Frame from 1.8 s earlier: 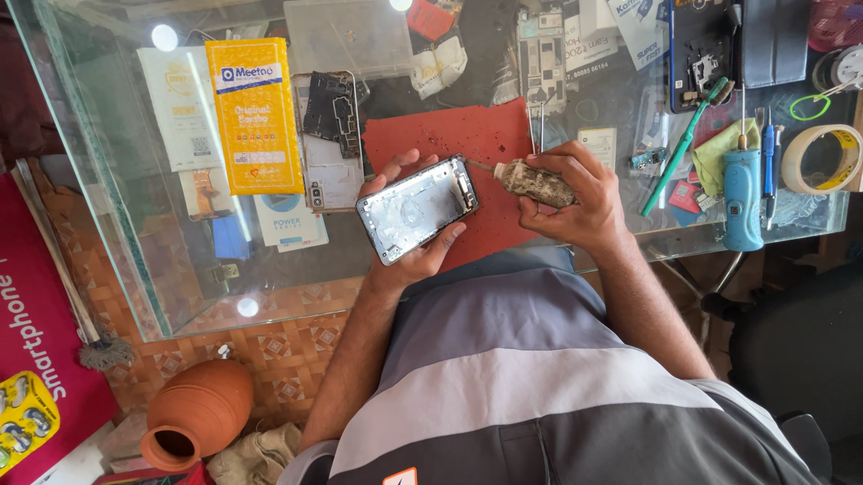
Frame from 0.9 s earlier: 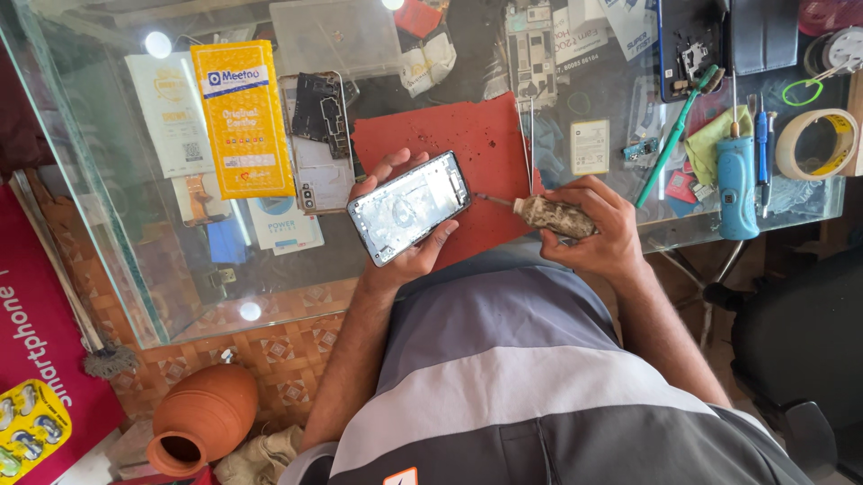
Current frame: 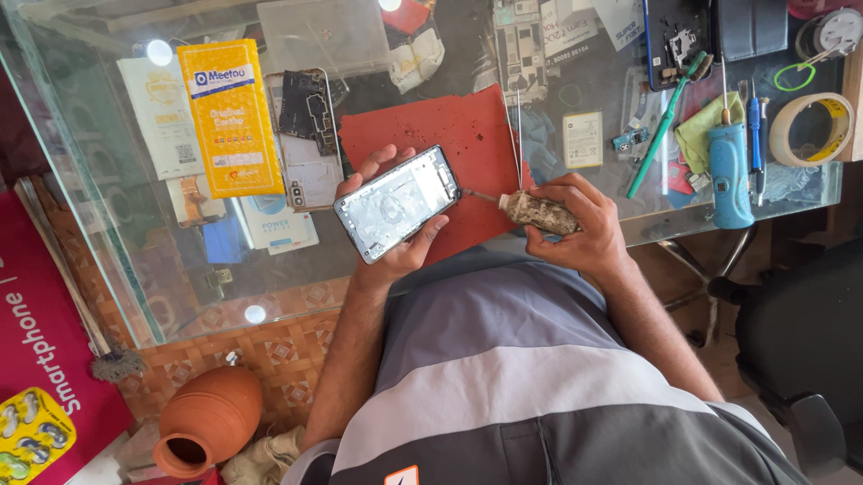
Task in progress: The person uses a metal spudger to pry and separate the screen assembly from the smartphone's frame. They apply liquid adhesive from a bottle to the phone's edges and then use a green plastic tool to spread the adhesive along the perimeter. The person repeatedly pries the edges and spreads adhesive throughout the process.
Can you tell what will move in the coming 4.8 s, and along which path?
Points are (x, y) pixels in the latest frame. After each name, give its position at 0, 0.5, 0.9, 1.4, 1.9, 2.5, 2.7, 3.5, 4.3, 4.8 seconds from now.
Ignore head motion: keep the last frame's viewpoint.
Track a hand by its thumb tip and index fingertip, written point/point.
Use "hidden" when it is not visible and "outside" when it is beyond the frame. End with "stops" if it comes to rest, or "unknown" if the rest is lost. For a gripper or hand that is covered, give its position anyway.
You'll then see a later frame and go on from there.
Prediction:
smartphone frame: (398, 203) (397, 203) (404, 205) (412, 213) (409, 212) (414, 210) (414, 211) (408, 209) (398, 209) (410, 214)
grimy needle-tip squeeze bottle: (541, 213) (539, 198) (604, 71) (596, 67) stops
metal tweezers: (515, 137) (515, 137) (515, 137) (513, 141) (503, 160) (488, 197) (489, 193) hidden hidden hidden
left hand: (445, 220)/(365, 172) (445, 221)/(362, 169) (452, 229)/(433, 181) (462, 232)/(418, 176) (462, 227)/(385, 181) (462, 228)/(392, 185) (463, 228)/(395, 189) (459, 226)/(392, 181) (451, 223)/(391, 167) (438, 226)/(411, 164)
right hand: (530, 227)/(537, 189) (531, 214)/(541, 175) (586, 90)/(637, 57) (520, 152)/(527, 143) (528, 200)/(505, 155) (510, 227)/(484, 193) (505, 225)/(481, 186) (484, 221)/(468, 175) (467, 201)/(452, 155) (498, 228)/(476, 187)

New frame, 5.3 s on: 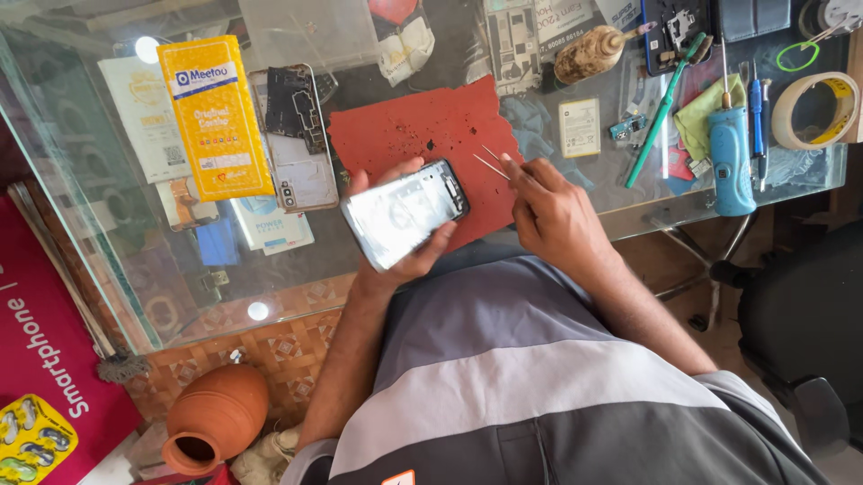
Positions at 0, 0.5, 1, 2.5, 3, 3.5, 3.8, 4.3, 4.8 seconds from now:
smartphone frame: (405, 214) (402, 190) (412, 194) (406, 178) stops
metal tweezers: (503, 171) (503, 211) (498, 205) (535, 213) (520, 231) stops
left hand: (449, 226)/(377, 169) (400, 183)/(344, 147) (412, 189)/(358, 156) (391, 154)/(361, 123) (391, 164)/(356, 130) (388, 159)/(356, 127) (390, 158)/(358, 126) (389, 154)/(361, 123) (390, 152)/(364, 119)
right hand: (524, 198)/(502, 161) (505, 217)/(496, 202) (501, 217)/(495, 203) (514, 205)/(522, 186) (497, 217)/(498, 210) stops

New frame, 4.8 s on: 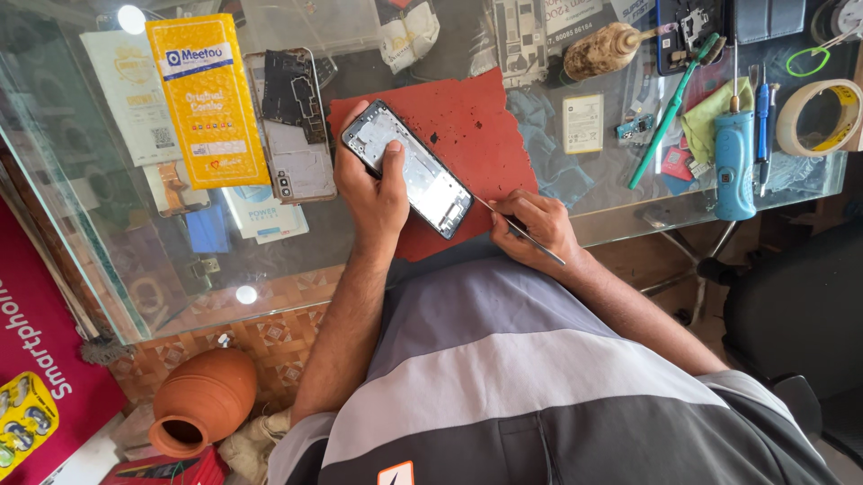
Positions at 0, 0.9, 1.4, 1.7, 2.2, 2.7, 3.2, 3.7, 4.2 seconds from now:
smartphone frame: (407, 170) (407, 168) (406, 169) (405, 169) (407, 172) (387, 190) (425, 143) (410, 132) (411, 130)
metal tweezers: (520, 230) (520, 234) (509, 234) (503, 234) (513, 226) (520, 214) (526, 202) (516, 205) (508, 204)
left hand: (392, 144)/(365, 108) (392, 143)/(365, 105) (393, 141)/(364, 104) (393, 140)/(364, 103) (396, 140)/(366, 105) (380, 165)/(352, 131) (426, 115)/(409, 99) (406, 100)/(390, 86) (404, 97)/(389, 78)
right hand: (497, 215)/(499, 210) (495, 214)/(500, 212) (484, 212)/(492, 211) (479, 209)/(487, 209) (484, 207)/(494, 207) (477, 226)/(480, 222) (506, 192)/(510, 189) (495, 188)/(503, 186) (484, 186)/(493, 183)

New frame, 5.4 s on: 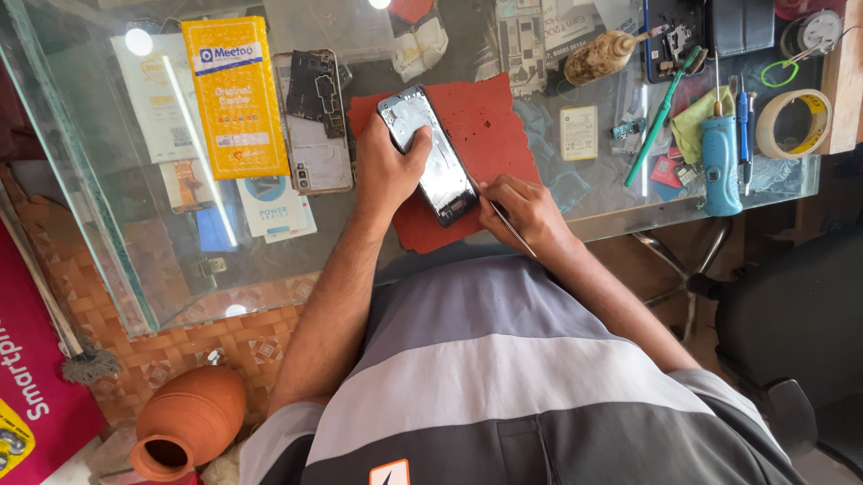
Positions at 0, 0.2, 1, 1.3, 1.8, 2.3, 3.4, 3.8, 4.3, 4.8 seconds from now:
metal tweezers: (507, 222) (510, 228) (495, 208) (469, 160) (462, 139) (460, 132) (465, 137) (465, 139) (465, 145) (468, 149)
right hand: (483, 198)/(489, 196) (484, 203)/(492, 205) (468, 189)/(479, 183) (450, 149)/(456, 138) (435, 119)/(443, 116) (430, 115)/(434, 106) (440, 119)/(452, 118) (442, 121)/(453, 121) (443, 123)/(455, 123) (445, 129)/(456, 127)

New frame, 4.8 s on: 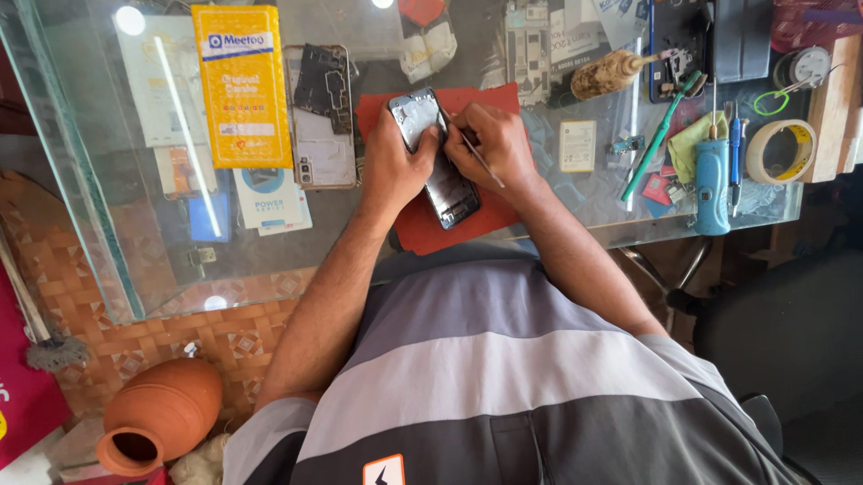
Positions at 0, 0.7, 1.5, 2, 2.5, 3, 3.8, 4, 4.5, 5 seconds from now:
metal tweezers: (476, 154) (518, 244) (524, 236) (496, 193) (463, 134) (470, 140) (462, 141) (463, 141) (467, 140) (473, 138)
right hand: (454, 132)/(466, 131) (493, 223)/(505, 226) (497, 210)/(510, 218) (471, 168)/(480, 169) (435, 112)/(441, 107) (436, 117)/(440, 108) (429, 125)/(434, 115) (426, 126)/(428, 111) (434, 119)/(437, 110) (437, 114)/(441, 107)

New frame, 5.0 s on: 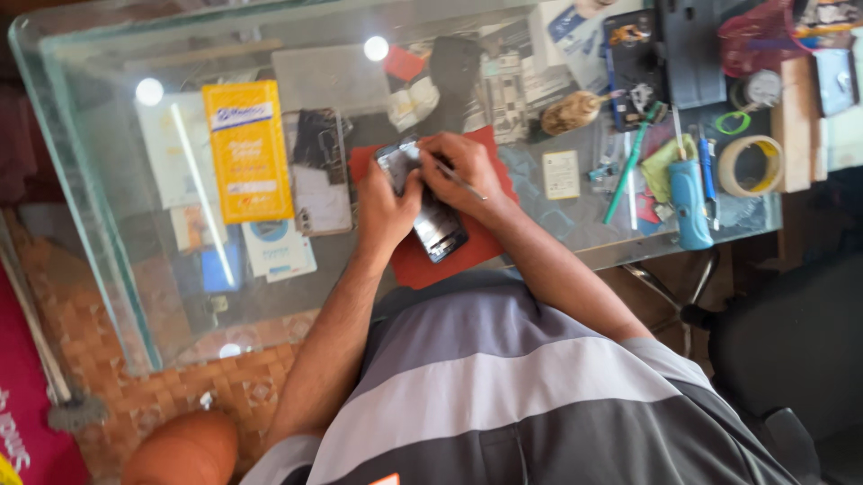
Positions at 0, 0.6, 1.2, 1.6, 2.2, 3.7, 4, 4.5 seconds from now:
right hand: (419, 156)/(423, 150) (427, 157)/(436, 148) (426, 155)/(432, 150) (424, 156)/(431, 152) (430, 152)/(435, 149) (427, 157)/(437, 156) (427, 155)/(434, 154) (432, 161)/(440, 160)

